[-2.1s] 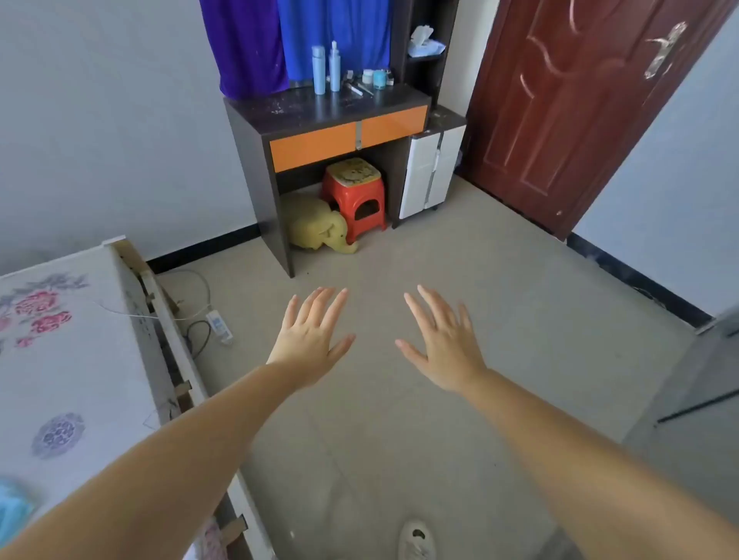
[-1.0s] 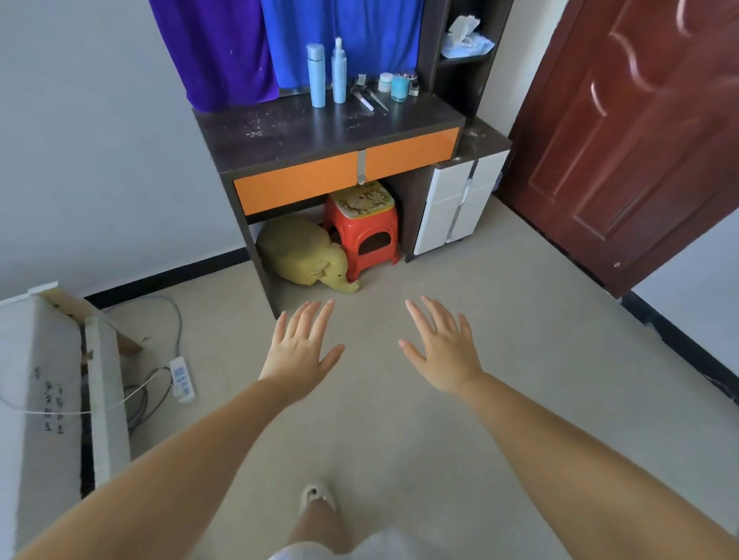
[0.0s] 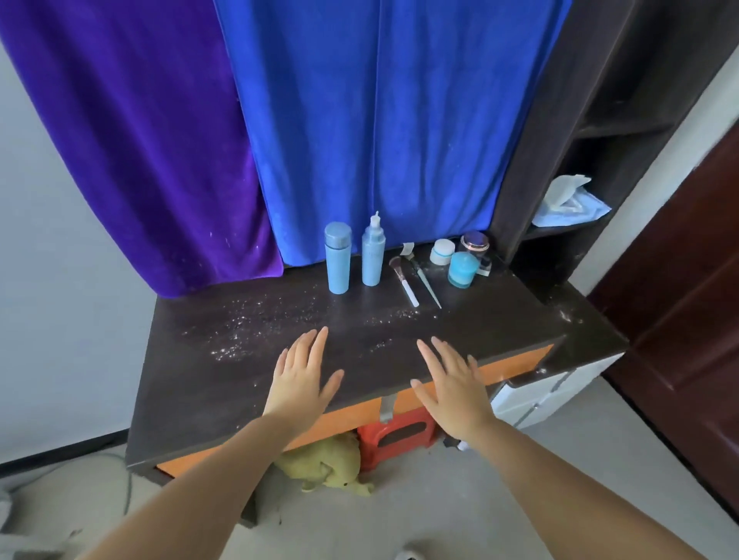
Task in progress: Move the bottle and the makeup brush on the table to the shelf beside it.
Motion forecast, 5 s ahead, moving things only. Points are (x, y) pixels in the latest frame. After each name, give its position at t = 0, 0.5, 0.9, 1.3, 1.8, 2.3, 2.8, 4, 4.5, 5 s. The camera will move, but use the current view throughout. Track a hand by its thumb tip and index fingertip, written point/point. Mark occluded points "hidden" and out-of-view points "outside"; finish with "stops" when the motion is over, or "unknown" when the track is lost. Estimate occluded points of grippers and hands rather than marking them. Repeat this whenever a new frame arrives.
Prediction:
light blue capped bottle: (338, 259) (338, 259) (338, 254) (422, 213) (677, 139) (664, 53) (620, 64) stops
light blue pump bottle: (373, 253) (373, 253) (381, 248) (479, 214) (727, 149) (712, 61) (656, 70) (634, 72) stops
teal jar: (463, 269) (463, 269) (463, 269) (463, 269) (463, 269) (463, 269) (463, 269) (463, 269) (463, 269) (483, 248)
small square bottle with black cap: (484, 267) (484, 267) (484, 267) (484, 267) (484, 267) (484, 267) (484, 267) (484, 267) (484, 267) (507, 245)
left hand: (340, 369)/(322, 328) (347, 276)/(321, 254) (350, 268)/(334, 259) (436, 232)/(417, 220) (700, 155)/(673, 133) (685, 64)/(654, 48) (636, 74)/(609, 62) (634, 117)/(640, 97) (475, 270)/(445, 255) (500, 254)/(473, 235)
right hand: (415, 377)/(422, 344) (371, 271)/(388, 252) (369, 262)/(381, 253) (463, 232)/(475, 220) (705, 166)/(718, 151) (693, 72)/(708, 61) (641, 80)/(655, 73) (654, 121)/(645, 110) (493, 270)/(492, 254) (503, 252)/(506, 241)

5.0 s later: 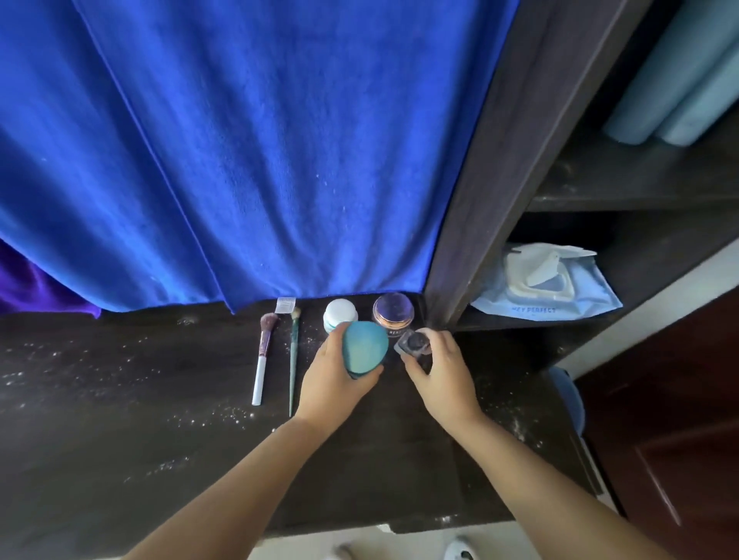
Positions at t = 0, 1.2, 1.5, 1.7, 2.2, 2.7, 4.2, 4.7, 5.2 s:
teal jar: (364, 348) (604, 101) (603, 107) stops
small square bottle with black cap: (412, 344) (669, 138) (683, 134) stops
white-handled makeup brush: (262, 359) (262, 359) (262, 359) (262, 359) (261, 351) (306, 279) (547, 174) stops
green-handled makeup brush: (293, 360) (293, 360) (293, 360) (293, 360) (292, 357) (347, 282) (587, 179) stops
small white jar: (339, 315) (339, 315) (339, 315) (339, 315) (339, 315) (339, 315) (339, 315) (342, 318) (435, 261)
jar with rose-gold lid: (393, 313) (393, 313) (393, 313) (393, 313) (393, 313) (393, 313) (393, 313) (389, 316) (541, 298)
left hand: (384, 366)/(355, 323) (629, 111)/(573, 56) (662, 185)/(656, 135) (412, 286)/(408, 267) (263, 366)/(249, 368) (306, 306)/(296, 317) (338, 313)/(328, 304) (352, 320)/(327, 302) (469, 287)/(429, 223)
right hand: (401, 356)/(416, 336) (670, 152)/(686, 124) (678, 195)/(676, 173) (483, 299)/(474, 295) (284, 367)/(302, 364) (353, 312)/(364, 320) (422, 330)/(412, 319) (374, 332)/(400, 296) (525, 334)/(575, 245)

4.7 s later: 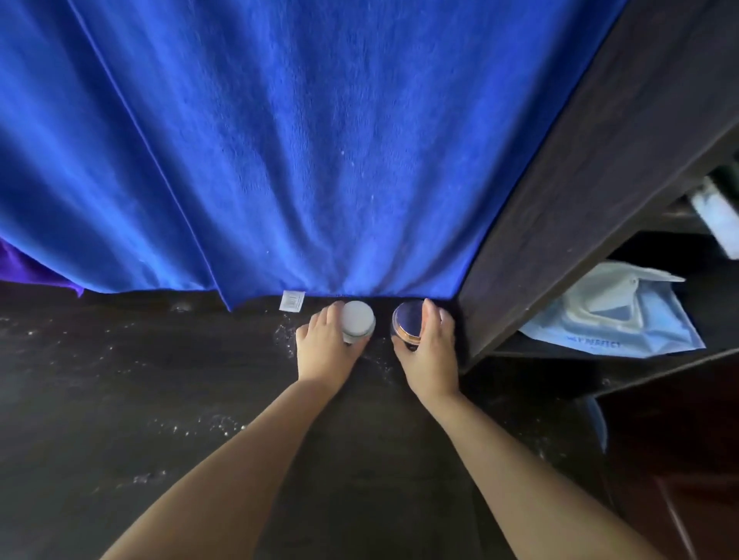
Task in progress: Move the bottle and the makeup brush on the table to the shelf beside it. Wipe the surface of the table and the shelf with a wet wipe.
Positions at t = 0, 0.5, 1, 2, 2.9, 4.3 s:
small white jar: (357, 321) (521, 303) outside outside outside hidden
jar with rose-gold lid: (411, 323) (674, 370) outside outside outside hidden
white wet wipe: hidden hidden hidden (596, 289) (701, 399) (424, 451)
left hand: (368, 325)/(341, 301) (576, 352)/(528, 245) outside (593, 290)/(562, 272) outside/(677, 353) (168, 490)/(172, 458)
right hand: (392, 340)/(426, 301) (653, 432)/outside outside (621, 302)/(603, 301) (719, 316)/(702, 328) (398, 467)/(410, 425)

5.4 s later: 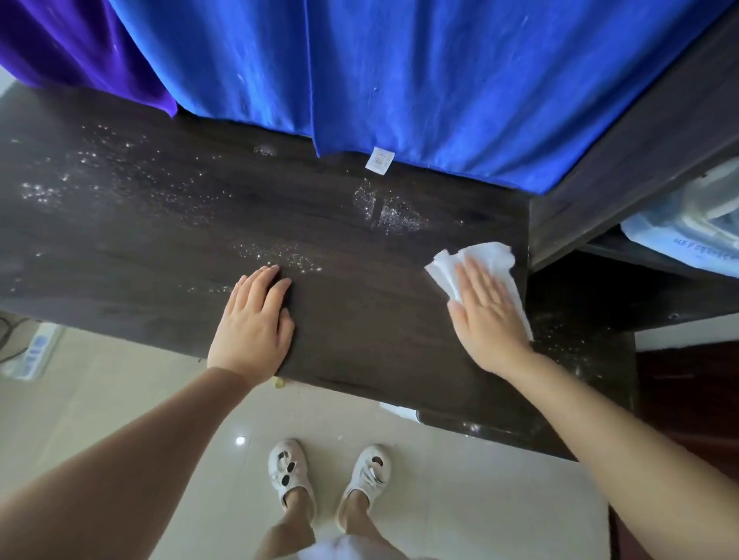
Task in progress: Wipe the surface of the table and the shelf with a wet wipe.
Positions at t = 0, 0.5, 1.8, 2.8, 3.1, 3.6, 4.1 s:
white wet wipe: (479, 283) (355, 258) (291, 274) (275, 226) (332, 230) (210, 188) (210, 169)
left hand: (284, 307)/(280, 286) (282, 307)/(280, 284) (152, 285)/(158, 254) (121, 264)/(125, 241) (119, 264)/(123, 244) (122, 266)/(129, 249) (91, 265)/(107, 234)
right hand: (454, 300)/(460, 262) (334, 295)/(328, 258) (271, 307)/(269, 263) (238, 225)/(264, 191) (304, 238)/(320, 210) (179, 202)/(184, 167) (175, 162)/(200, 132)

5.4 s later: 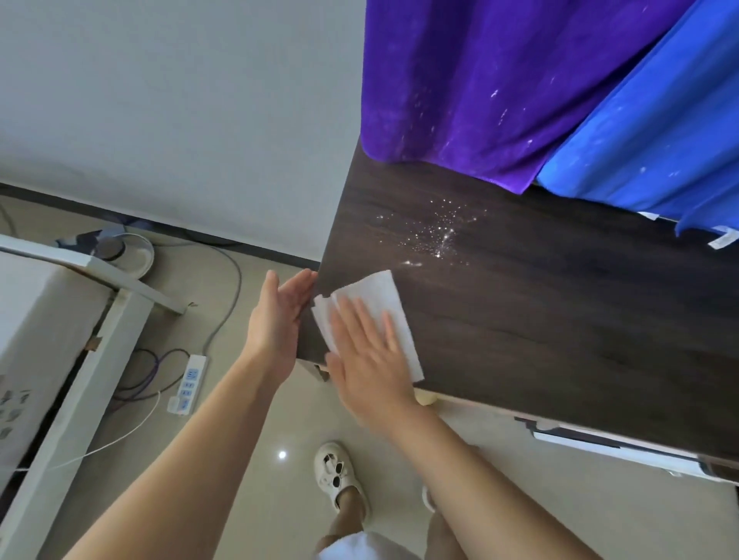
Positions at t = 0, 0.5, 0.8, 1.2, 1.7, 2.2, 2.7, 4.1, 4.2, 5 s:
white wet wipe: (369, 323) (444, 320) (514, 234) (525, 242) (399, 168) (377, 226) (358, 337) (519, 305) (605, 315) (360, 341)
left hand: (276, 272)/(315, 274) (336, 272)/(319, 260) (340, 275)/(319, 259) (335, 276)/(319, 259) (335, 274)/(317, 258) (287, 266)/(322, 264) (297, 273)/(319, 270) (437, 298)/(434, 279) (435, 302)/(432, 281) (289, 350)/(319, 344)
right hand: (335, 349)/(338, 309) (428, 353)/(417, 318) (480, 228)/(509, 210) (504, 242)/(505, 210) (375, 166)/(375, 140) (371, 253)/(350, 225) (345, 382)/(323, 344) (504, 327)/(494, 288) (577, 322)/(567, 292) (334, 367)/(325, 325)

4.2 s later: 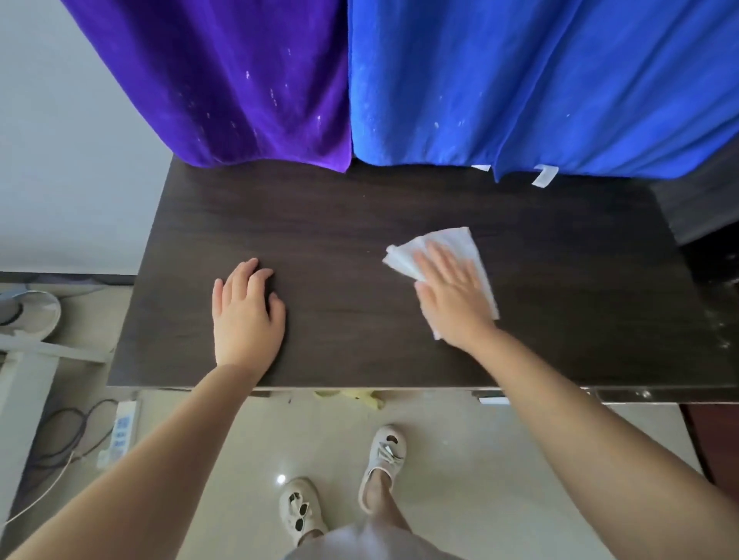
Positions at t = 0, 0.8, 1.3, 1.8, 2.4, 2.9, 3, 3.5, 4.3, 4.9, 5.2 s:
white wet wipe: (447, 272) (187, 353) (563, 371) outside outside (703, 342) (706, 378) (673, 368) (702, 283) (688, 246) (662, 280)
left hand: (269, 296)/(265, 275) (79, 381)/(124, 366) (452, 391)/(438, 362) outside (707, 403)/(695, 379) (692, 413)/(676, 390) (701, 419)/(684, 396) (704, 413)/(690, 386) (674, 357)/(653, 338) stops
right hand: (420, 285)/(413, 257) (159, 386)/(145, 345) (545, 387)/(534, 351) outside outside (692, 361)/(679, 332) (711, 414)/(684, 384) (677, 400)/(651, 370) (686, 288)/(683, 264) (671, 247)/(683, 228) (664, 297)/(643, 274)

